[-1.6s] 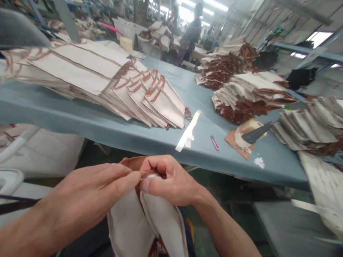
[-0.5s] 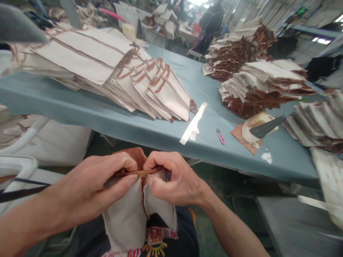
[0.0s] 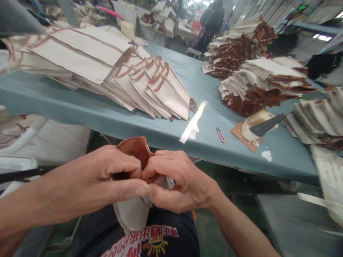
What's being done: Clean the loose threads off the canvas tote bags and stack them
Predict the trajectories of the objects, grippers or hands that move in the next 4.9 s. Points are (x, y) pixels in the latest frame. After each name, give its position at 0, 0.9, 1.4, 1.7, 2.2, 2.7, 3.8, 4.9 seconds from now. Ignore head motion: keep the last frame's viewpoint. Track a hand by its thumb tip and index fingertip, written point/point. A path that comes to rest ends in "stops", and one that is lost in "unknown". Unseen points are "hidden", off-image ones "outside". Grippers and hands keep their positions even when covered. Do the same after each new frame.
cream canvas bag with brown lining: (137, 194) (141, 194) (138, 192) (145, 208) (142, 203) (144, 199) (152, 208) (158, 205)
left hand: (146, 182)/(115, 193) (130, 174)/(118, 197) (119, 168)/(115, 176) (134, 175)/(139, 178) (132, 171)/(137, 183) (130, 163)/(133, 178) (136, 161)/(131, 176) (124, 150)/(127, 158)
right hand: (147, 189)/(154, 193) (154, 183)/(165, 173) (146, 182)/(171, 170) (126, 213)/(161, 180) (126, 189)/(154, 177) (134, 174)/(149, 173) (141, 168)/(152, 171) (150, 182)/(160, 183)

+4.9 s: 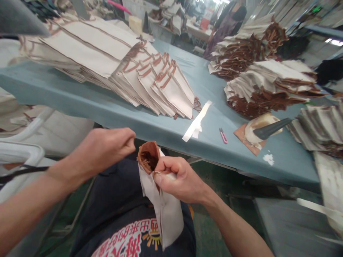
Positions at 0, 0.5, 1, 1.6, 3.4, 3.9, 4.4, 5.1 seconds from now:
cream canvas bag with brown lining: (161, 198) (164, 197) (163, 197) (152, 199) (143, 209) (142, 210) (147, 199) (151, 191)
left hand: (129, 143)/(131, 151) (155, 168)/(158, 172) (148, 166)/(151, 176) (143, 167)/(140, 180) (127, 184)/(144, 188) (132, 190)/(138, 188) (146, 176)/(140, 189) unknown
right hand: (153, 175)/(163, 177) (156, 174)/(166, 175) (155, 174)/(163, 178) (151, 177)/(165, 178) (147, 186)/(149, 188) (152, 191)/(146, 193) (154, 172)/(151, 182) (149, 185)/(159, 190)

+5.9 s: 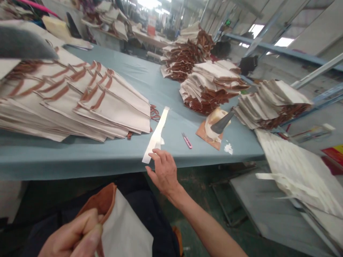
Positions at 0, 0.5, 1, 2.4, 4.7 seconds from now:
cream canvas bag with brown lining: (121, 237) (141, 205) (147, 184) (142, 183) hidden
white label strip: (157, 135) (159, 130) (160, 130) (161, 125) (113, 183)
right hand: (149, 165)/(147, 157) (155, 148)/(153, 155) (157, 143)/(159, 153) (167, 105)/(168, 107) (123, 188)/(136, 180)

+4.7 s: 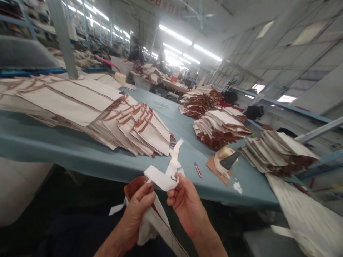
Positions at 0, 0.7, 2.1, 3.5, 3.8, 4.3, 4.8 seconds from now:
cream canvas bag with brown lining: hidden (141, 223) (94, 252) outside stops
white label strip: (161, 179) (150, 206) (118, 251) (122, 246) (120, 245) (119, 244) (113, 245)
right hand: (178, 176)/(173, 181) (168, 196)/(165, 213) (119, 250)/outside (108, 246)/(115, 256) (106, 241)/(113, 252) (104, 239)/(112, 251) (102, 240)/(110, 249)

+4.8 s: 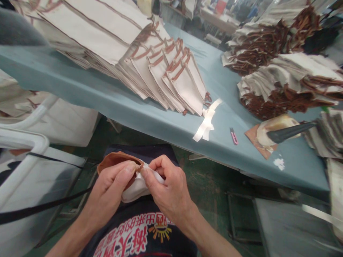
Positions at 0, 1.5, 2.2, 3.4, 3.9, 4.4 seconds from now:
cream canvas bag with brown lining: (134, 181) (143, 183) (146, 191) (146, 197) (150, 200) (145, 206)
white label strip: (151, 175) (158, 192) (158, 206) (160, 211) (155, 216) (157, 243)
left hand: (138, 167)/(141, 183) (146, 173)/(150, 184) (133, 174)/(141, 180) (146, 180)/(142, 195) (157, 177)/(133, 197) (143, 211)/(129, 237)
right hand: (142, 169)/(148, 176) (160, 162)/(158, 162) (148, 178)/(158, 179) (163, 184)/(159, 191) (154, 186)/(161, 194) (151, 211)/(161, 212)

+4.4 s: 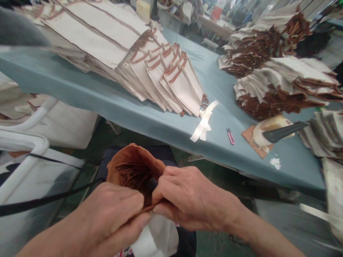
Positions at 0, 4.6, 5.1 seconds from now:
cream canvas bag with brown lining: (142, 203) (84, 17) (93, 18)
right hand: (148, 207)/(157, 209) (106, 31)/(105, 23) (129, 92)/(127, 89)

